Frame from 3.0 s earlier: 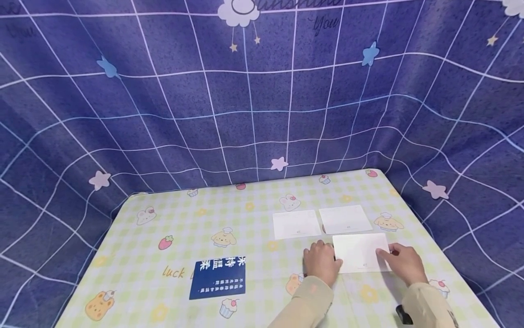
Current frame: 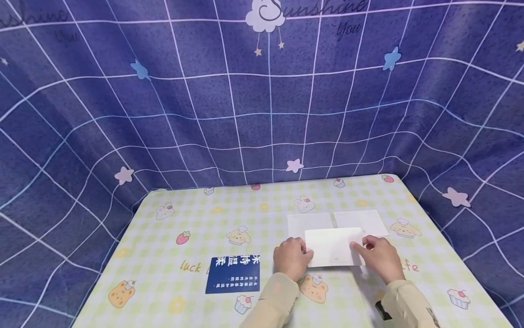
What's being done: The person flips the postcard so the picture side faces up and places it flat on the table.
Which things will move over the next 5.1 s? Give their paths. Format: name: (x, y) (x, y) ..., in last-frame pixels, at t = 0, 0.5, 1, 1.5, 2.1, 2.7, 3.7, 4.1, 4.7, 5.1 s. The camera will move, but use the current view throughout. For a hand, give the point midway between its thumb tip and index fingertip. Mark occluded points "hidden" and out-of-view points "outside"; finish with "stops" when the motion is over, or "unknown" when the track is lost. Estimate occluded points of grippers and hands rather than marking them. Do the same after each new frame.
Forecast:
green postcard with white back: (334, 247) (328, 248) (322, 251) (319, 253) (318, 253) (319, 247) (319, 253) (321, 253) (319, 251) (314, 250)
left hand: (302, 254) (297, 254) (290, 255) (286, 259) (287, 259) (286, 254) (284, 248) (291, 250) (287, 251) (284, 249)
right hand: (352, 246) (346, 248) (341, 251) (337, 252) (338, 252) (348, 249) (338, 252) (338, 250) (337, 250) (333, 249)

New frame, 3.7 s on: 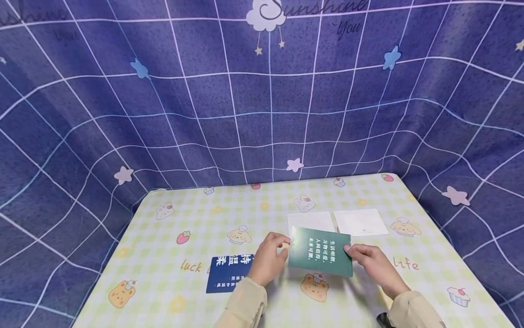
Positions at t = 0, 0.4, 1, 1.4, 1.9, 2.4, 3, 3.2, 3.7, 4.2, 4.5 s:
green postcard with white back: (320, 251) (322, 252) (319, 250) (315, 249) (311, 250) (308, 252) (302, 256) (301, 258) (299, 263) (298, 266) (297, 268)
left hand: (284, 247) (292, 249) (288, 250) (284, 248) (280, 249) (277, 252) (272, 256) (271, 258) (268, 262) (268, 265) (267, 267)
right hand: (339, 250) (339, 249) (338, 249) (334, 248) (329, 249) (326, 250) (321, 255) (320, 257) (317, 260) (316, 262) (316, 266)

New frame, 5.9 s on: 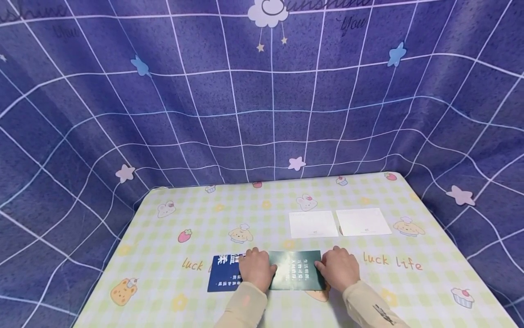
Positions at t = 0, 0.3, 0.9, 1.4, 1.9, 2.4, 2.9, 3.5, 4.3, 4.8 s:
left hand: (265, 265) (264, 265) (265, 266) (264, 265) (267, 259) (270, 256) (275, 251) (277, 245) (281, 234) (286, 232)
right hand: (314, 268) (314, 268) (313, 269) (312, 268) (311, 263) (313, 258) (316, 252) (326, 246) (328, 234) (329, 230)

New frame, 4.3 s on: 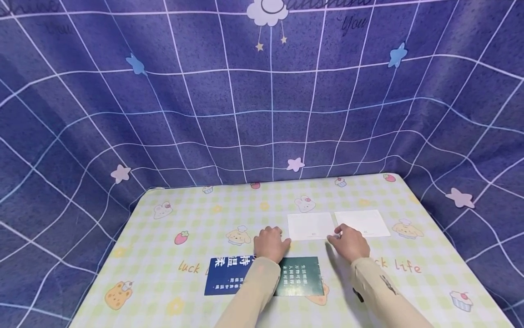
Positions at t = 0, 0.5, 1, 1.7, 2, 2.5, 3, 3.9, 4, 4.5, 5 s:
right hand: (327, 236) (328, 232) (327, 229) (326, 232) (326, 229) (328, 232) (329, 231) (330, 231) (330, 231) (331, 230) (330, 226)

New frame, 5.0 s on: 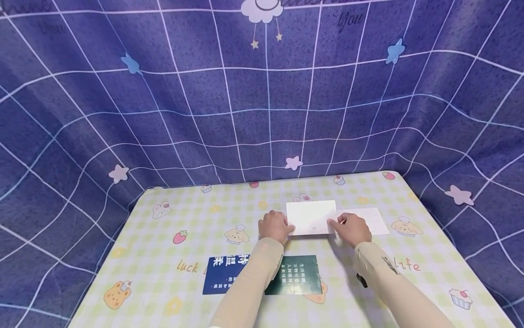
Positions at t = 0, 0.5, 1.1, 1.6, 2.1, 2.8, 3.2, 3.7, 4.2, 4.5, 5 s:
red postcard with white back: (312, 218) (310, 217) (308, 221) (307, 230) (308, 232) (305, 242) (307, 242) stops
left hand: (285, 229) (282, 229) (279, 233) (279, 241) (279, 242) (273, 239) (276, 237) (275, 239) (280, 239) stops
right hand: (328, 224) (327, 224) (325, 228) (329, 228) (335, 234) (328, 245) (326, 241) stops

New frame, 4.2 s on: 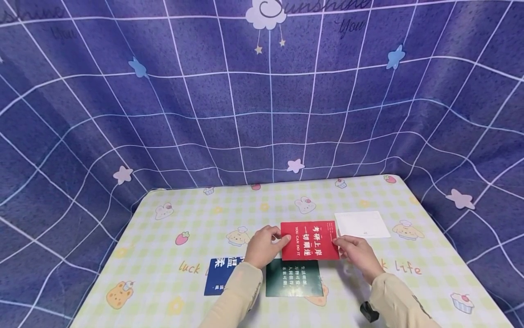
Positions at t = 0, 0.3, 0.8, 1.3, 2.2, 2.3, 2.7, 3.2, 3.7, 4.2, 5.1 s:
red postcard with white back: (309, 241) (310, 241) (309, 240) (303, 239) (286, 235) (284, 234) (278, 234) (267, 234) (260, 233) (254, 232) (244, 235)
left hand: (282, 240) (282, 240) (282, 239) (275, 237) (258, 234) (257, 234) (249, 233) (241, 233) (234, 232) (228, 232) (218, 234)
right hand: (328, 241) (327, 243) (326, 242) (320, 241) (303, 238) (301, 238) (294, 236) (284, 236) (276, 237) (269, 239) (259, 240)

